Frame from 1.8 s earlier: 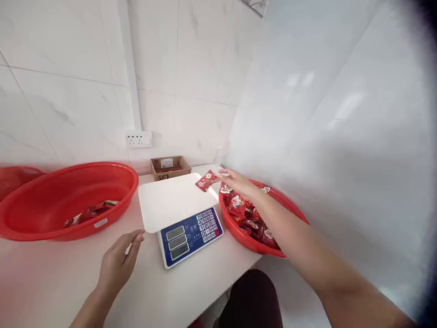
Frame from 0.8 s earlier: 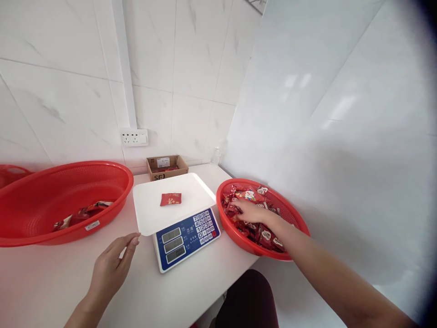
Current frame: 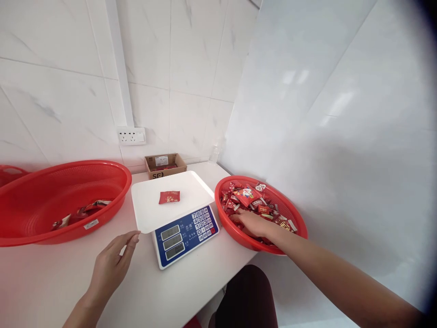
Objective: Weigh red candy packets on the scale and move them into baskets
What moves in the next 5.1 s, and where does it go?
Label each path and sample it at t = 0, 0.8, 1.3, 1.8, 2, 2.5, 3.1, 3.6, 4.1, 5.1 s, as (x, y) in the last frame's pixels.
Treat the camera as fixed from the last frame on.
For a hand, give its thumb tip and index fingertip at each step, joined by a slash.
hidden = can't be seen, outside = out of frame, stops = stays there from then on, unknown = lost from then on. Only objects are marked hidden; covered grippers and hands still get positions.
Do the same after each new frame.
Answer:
handful of red and white candy packets: hidden (255, 188) (198, 188) (183, 196) (181, 199) stops
red KitKat packet: hidden hidden hidden hidden hidden hidden hidden (227, 197) (169, 209) (169, 209)
left hand: (137, 239)/(139, 235) (135, 240)/(138, 236) (132, 239)/(138, 236) (130, 240)/(137, 236) (131, 239)/(137, 236) (131, 238)/(136, 235) (133, 239)/(137, 235) (134, 238)/(137, 235) (129, 237)/(133, 234) (112, 220)/(108, 208)

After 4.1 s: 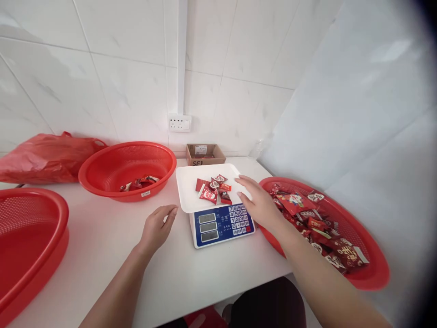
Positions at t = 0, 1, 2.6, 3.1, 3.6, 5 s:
handful of red and white candy packets: (221, 188) (221, 188) (221, 188) (221, 188) (221, 188) (206, 160)
left hand: (175, 211)/(177, 209) (163, 193)/(160, 183) (83, 213)/(120, 192) (97, 191)/(112, 178) (104, 194)/(96, 171) (216, 157)/(211, 158)
right hand: (239, 192)/(232, 179) (277, 236)/(269, 221) (271, 237)/(267, 220) unknown

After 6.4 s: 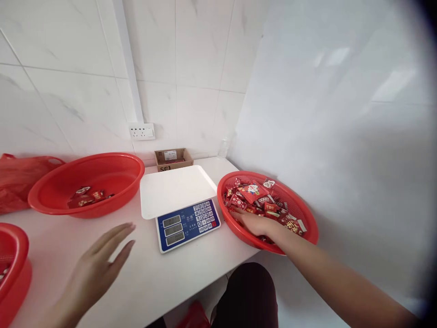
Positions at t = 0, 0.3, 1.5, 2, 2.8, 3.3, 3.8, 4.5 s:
handful of small red and gold candy packets: hidden hidden (240, 201) (215, 175) (187, 189) (184, 194) (175, 194) (179, 192)
right hand: (234, 223)/(228, 210) (233, 213)/(230, 213) (239, 207)/(236, 206) (210, 180)/(210, 180) (193, 183)/(190, 176) (191, 190)/(189, 184) (177, 200)/(176, 195) (237, 207)/(232, 201)

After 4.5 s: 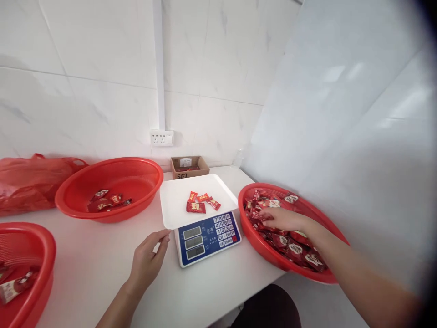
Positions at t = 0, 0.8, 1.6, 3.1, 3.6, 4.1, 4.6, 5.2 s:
handful of dark red candy packets: hidden hidden hidden (250, 212) (256, 201) (213, 202) stops
right hand: (262, 222)/(254, 215) (258, 237)/(252, 231) (263, 222)/(254, 215) (249, 218)/(246, 216) (255, 197)/(254, 199) (213, 199)/(213, 199) (217, 188)/(216, 188) (216, 186)/(215, 182)

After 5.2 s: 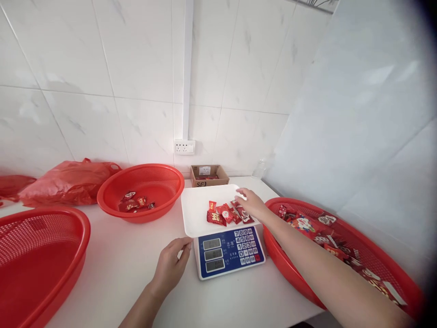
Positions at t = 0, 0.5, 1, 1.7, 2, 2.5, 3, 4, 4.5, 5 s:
small red candy: (212, 205) (212, 205) (212, 205) (212, 205) (212, 205) (212, 205) (216, 200) (215, 191) (243, 307) hidden
left hand: (188, 246)/(193, 241) (189, 247)/(194, 242) (189, 247)/(195, 242) (188, 246)/(193, 242) (187, 246)/(192, 241) (194, 234)/(195, 230) (220, 201)/(217, 196) (219, 196)/(221, 193) (260, 316)/(248, 272) outside/(256, 280)
right hand: (238, 197)/(236, 192) (237, 215)/(230, 211) (217, 229)/(211, 215) (213, 208)/(213, 202) (269, 226)/(265, 212) (300, 274)/(289, 259) (301, 274)/(288, 259) (301, 277)/(290, 260) (279, 319)/(263, 284) outside

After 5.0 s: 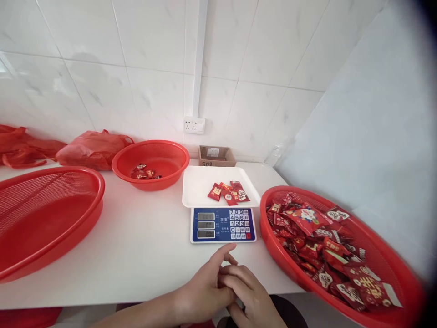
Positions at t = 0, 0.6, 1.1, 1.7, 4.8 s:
handful of dark red candy packets: (237, 193) (237, 193) (238, 192) (230, 191) (222, 195)
left hand: (236, 296)/(237, 248) (204, 223)/(208, 210) (247, 197)/(240, 183) (235, 196)/(236, 189) (98, 181)/(112, 177)
right hand: (233, 295)/(215, 285) (288, 249)/(288, 234) (281, 251)/(278, 237) (281, 253)/(277, 239) unknown

